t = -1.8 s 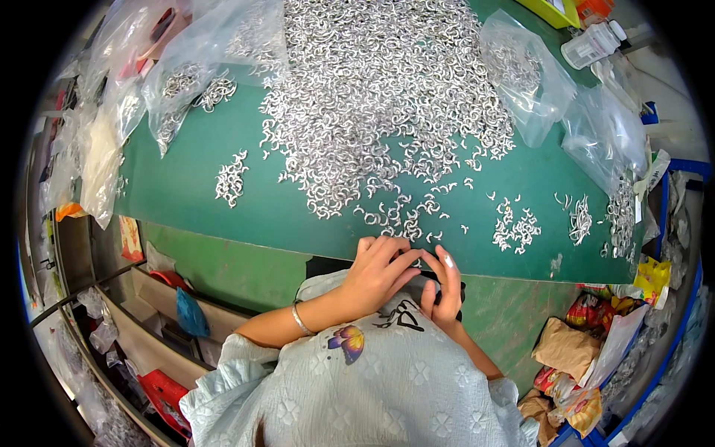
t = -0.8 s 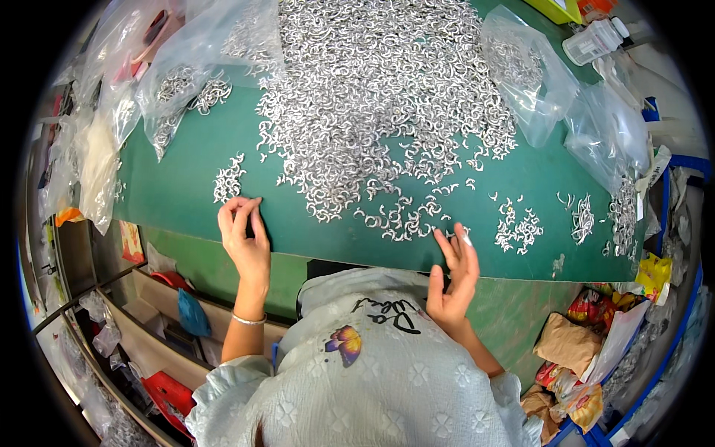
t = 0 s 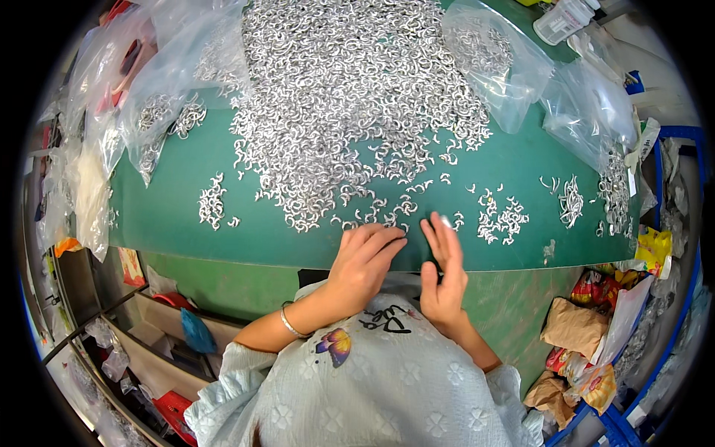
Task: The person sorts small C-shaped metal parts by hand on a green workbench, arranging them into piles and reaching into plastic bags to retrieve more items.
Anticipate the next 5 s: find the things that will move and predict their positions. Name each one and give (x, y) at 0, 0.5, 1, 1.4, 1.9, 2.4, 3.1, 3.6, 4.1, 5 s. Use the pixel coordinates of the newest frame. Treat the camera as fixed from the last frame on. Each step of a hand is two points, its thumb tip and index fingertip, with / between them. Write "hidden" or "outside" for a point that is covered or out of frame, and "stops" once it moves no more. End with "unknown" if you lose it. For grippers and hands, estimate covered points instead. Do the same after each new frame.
left hand: (387, 256)/(400, 241) (392, 246)/(405, 227) (437, 224)/(465, 198) (431, 223)/(459, 198) (425, 231)/(455, 208) (409, 236)/(433, 209) (405, 262)/(430, 244) (399, 235)/(416, 218) (413, 240)/(432, 221) (414, 234)/(428, 214)
right hand: (430, 261)/(450, 220) (484, 220)/(506, 191) (490, 209)/(516, 180) (476, 211)/(497, 178) (472, 217)/(491, 185) (452, 231)/(471, 195) (454, 205)/(474, 167) (467, 223)/(486, 191) (468, 233)/(483, 202) (459, 237)/(474, 206)

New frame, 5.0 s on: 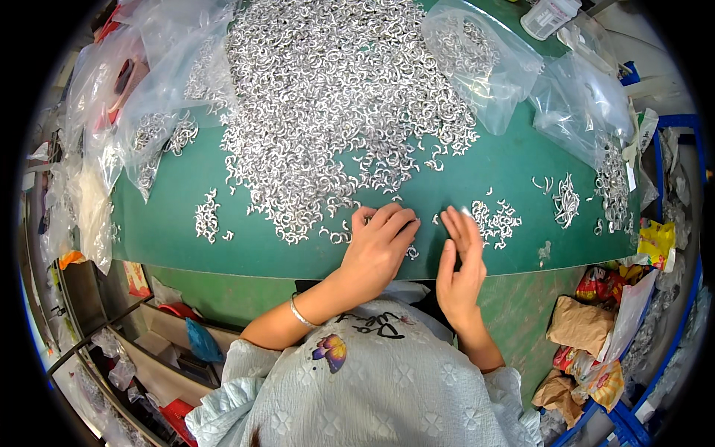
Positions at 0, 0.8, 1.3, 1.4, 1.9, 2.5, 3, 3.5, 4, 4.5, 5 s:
small bunch of C-shaped metal parts: (412, 253) (412, 253) (412, 253) (412, 253) (412, 253) (412, 253) (395, 262) (345, 286) (302, 305) hidden hidden
left hand: (405, 241)/(418, 221) (379, 247)/(389, 224) (378, 244)/(387, 227) (381, 244)/(389, 226) (378, 246)/(384, 221) (400, 295)/(415, 284) (395, 266)/(421, 287) (367, 249)/(405, 264) (297, 278)/(313, 296) (198, 229)/(196, 209) (237, 208)/(205, 183)
right hand: (450, 243)/(464, 211) (432, 250)/(448, 214) (417, 249)/(432, 211) (415, 246)/(427, 208) (445, 244)/(462, 213) (439, 264)/(451, 231) (407, 281)/(417, 243) (384, 295)/(382, 260) (411, 272)/(409, 246) (417, 273)/(417, 252) (426, 266)/(431, 242)

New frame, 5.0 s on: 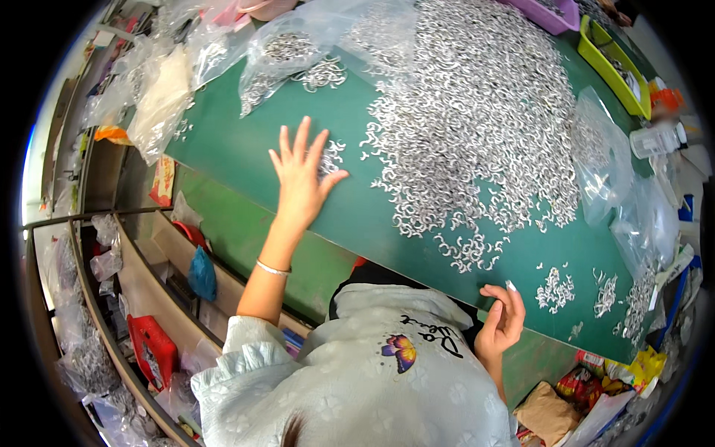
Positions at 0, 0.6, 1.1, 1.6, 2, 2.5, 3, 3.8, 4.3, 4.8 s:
left hand: (344, 173)/(325, 132) (393, 218)/(397, 199) (446, 290)/(462, 299) (442, 326)/(458, 325) (454, 274)/(473, 263) (454, 266)/(472, 254) (448, 267)/(480, 255) (452, 280)/(469, 263) (453, 270)/(461, 259) (467, 268)/(482, 259)
right hand: (496, 303)/(511, 285) (488, 286)/(523, 262) (475, 300)/(509, 274) (478, 292)/(503, 267) (496, 272)/(525, 247) (509, 283)/(529, 261) (507, 283)/(521, 264) (487, 298)/(497, 280) (494, 295)/(504, 279) (488, 290)/(501, 268)

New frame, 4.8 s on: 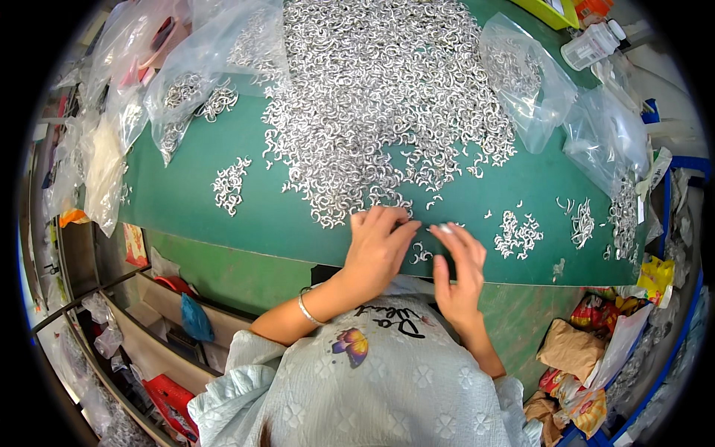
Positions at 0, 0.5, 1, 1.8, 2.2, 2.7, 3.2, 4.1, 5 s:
small bunch of C-shaped metal parts: (420, 254) (411, 250) (403, 246) (385, 245) (381, 244) (385, 247) (382, 245) (375, 242) (379, 253)
left hand: (410, 240)/(420, 226) (422, 274)/(431, 258) (405, 263)/(417, 246) (387, 260)/(400, 242) (384, 260)/(395, 243) (389, 267)/(405, 246) (399, 289)/(416, 274) (383, 262)/(390, 243) (391, 265)/(399, 250)
right hand: (439, 256)/(444, 230) (430, 239)/(434, 209) (428, 235)/(441, 205) (426, 229)/(447, 197) (436, 231)/(466, 201) (429, 263)/(463, 225) (454, 229)/(492, 201) (418, 253)/(434, 218) (431, 241)/(443, 208)

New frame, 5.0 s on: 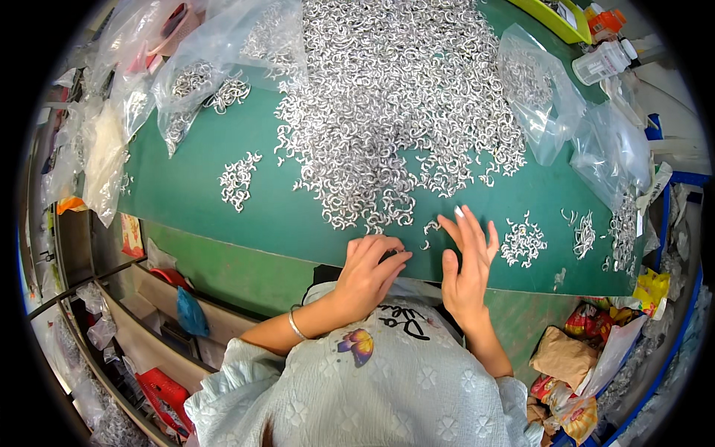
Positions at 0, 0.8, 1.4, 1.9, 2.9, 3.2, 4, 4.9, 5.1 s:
small bunch of C-shaped metal parts: (390, 256) (394, 257) (428, 260) (420, 260) (391, 256) (391, 255) hidden (386, 252) (386, 252)
left hand: (399, 268)/(408, 253) (405, 270)/(415, 255) (412, 281)/(428, 262) (412, 276)/(429, 261) (390, 272)/(401, 260) (388, 274)/(399, 259) (401, 274)/(412, 259) (372, 262)/(375, 236) (369, 232)/(379, 221)
right hand: (440, 247)/(454, 215) (434, 274)/(449, 240) (445, 262)/(454, 227) (458, 273)/(476, 236) (448, 261)/(451, 231) (445, 273)/(448, 245) (453, 267)/(468, 233) (409, 282)/(429, 243) (394, 287)/(412, 245)

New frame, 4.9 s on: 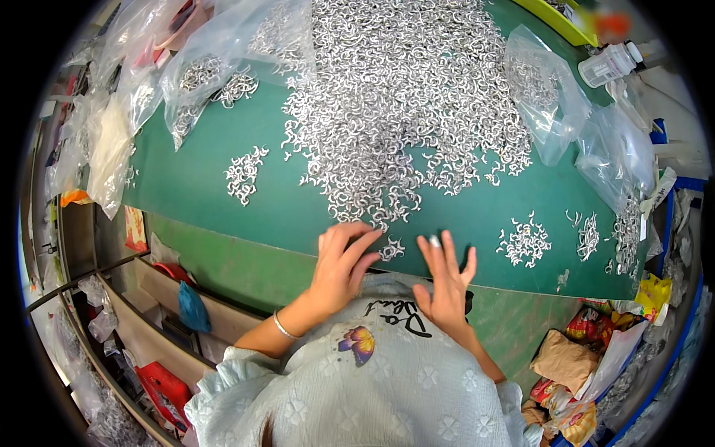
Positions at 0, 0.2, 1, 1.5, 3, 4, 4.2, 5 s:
left hand: (376, 259)/(380, 233) (374, 229)/(384, 218) (372, 259)/(375, 245) (365, 273)/(395, 267) (246, 189)/(243, 168) (398, 248)/(410, 233) (397, 235)/(406, 217) (405, 223)/(413, 203)
right hand: (413, 280)/(433, 241) (397, 284)/(417, 242) (399, 274)/(411, 230) (373, 288)/(377, 242) (440, 264)/(457, 235) (425, 268)/(434, 241) (454, 261)/(470, 236) (423, 238)/(440, 205)

